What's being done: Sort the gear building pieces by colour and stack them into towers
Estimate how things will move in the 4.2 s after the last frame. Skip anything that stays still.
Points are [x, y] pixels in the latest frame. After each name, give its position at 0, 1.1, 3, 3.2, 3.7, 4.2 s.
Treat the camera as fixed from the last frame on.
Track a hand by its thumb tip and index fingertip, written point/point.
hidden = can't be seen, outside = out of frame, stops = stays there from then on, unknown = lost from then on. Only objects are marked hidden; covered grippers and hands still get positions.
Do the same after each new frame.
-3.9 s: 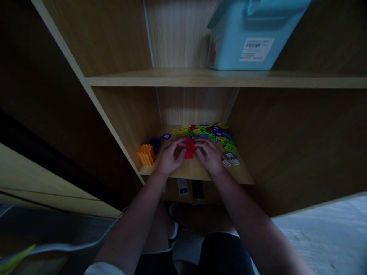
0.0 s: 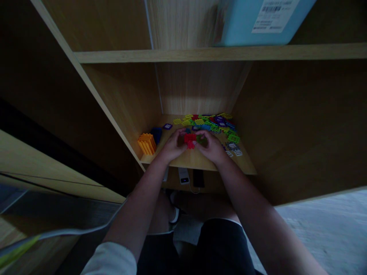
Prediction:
red gear piece: hidden hidden hidden [218, 113] [193, 133] [189, 136]
left hand: [188, 145]/[187, 130] [187, 144]/[186, 130] [182, 141]/[184, 130] [182, 137]/[183, 129] [186, 137]/[185, 129] [182, 138]/[186, 134]

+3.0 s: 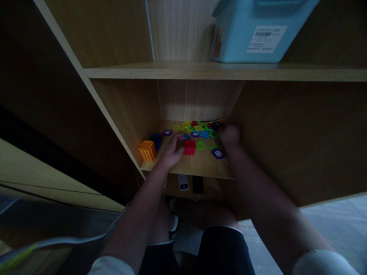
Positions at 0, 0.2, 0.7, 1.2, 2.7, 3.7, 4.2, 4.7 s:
red gear piece: hidden [217, 120] [193, 140] [189, 143] stops

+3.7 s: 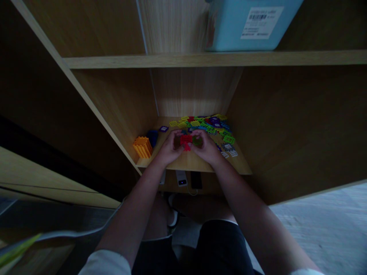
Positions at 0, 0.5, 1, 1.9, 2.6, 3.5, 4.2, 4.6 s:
red gear piece: hidden hidden hidden hidden hidden [209, 124] [186, 134] [185, 133]
left hand: [184, 145]/[182, 132] [184, 145]/[182, 132] [184, 146]/[182, 132] [182, 142]/[180, 132] [182, 142]/[180, 133] [182, 141]/[182, 134] [183, 142]/[187, 138] [180, 139]/[183, 135]
right hand: [189, 144]/[192, 135] [189, 144]/[191, 134] [189, 144]/[191, 135] [198, 132]/[198, 131] [200, 119]/[203, 123] [209, 127]/[211, 124] [189, 141]/[185, 140] [189, 140]/[190, 137]

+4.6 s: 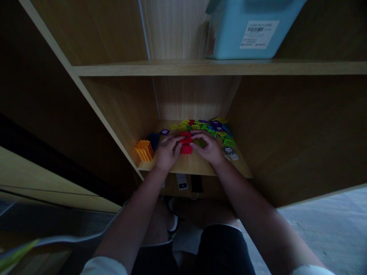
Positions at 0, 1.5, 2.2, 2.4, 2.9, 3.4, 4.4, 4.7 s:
right hand: [190, 144]/[191, 140] [191, 146]/[194, 142] [205, 137]/[199, 136] [203, 143]/[196, 142] [212, 139]/[214, 137] [206, 138]/[209, 135] [214, 140]/[214, 137] [213, 140]/[213, 140]

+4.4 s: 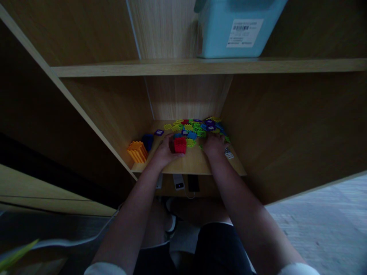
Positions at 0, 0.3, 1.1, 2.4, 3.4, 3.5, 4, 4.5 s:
right hand: [208, 140]/[209, 136] [208, 139]/[207, 139] [199, 135]/[196, 132] [192, 137]/[190, 132] [195, 142]/[190, 139] [195, 139]/[191, 137] [181, 124]/[184, 122] unknown

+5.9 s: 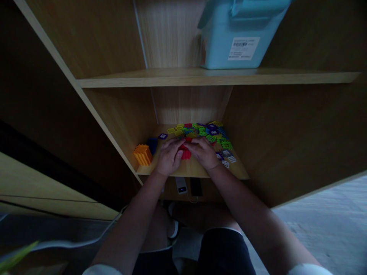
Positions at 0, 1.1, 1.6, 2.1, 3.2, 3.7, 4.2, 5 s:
red gear piece: [188, 125] [188, 125] [188, 125] [188, 125] [188, 125] [188, 125] [188, 130] [187, 144]
left hand: [182, 151]/[184, 141] [190, 156]/[178, 135] [187, 153]/[179, 136] [186, 153]/[179, 137] [184, 149]/[179, 137] [183, 147]/[178, 138] [180, 144]/[178, 138] [181, 148]/[180, 139]
right hand: [188, 147]/[183, 145] [190, 149]/[191, 143] [189, 150]/[190, 145] [189, 151]/[190, 145] [198, 136]/[196, 137] [190, 128]/[188, 128] unknown

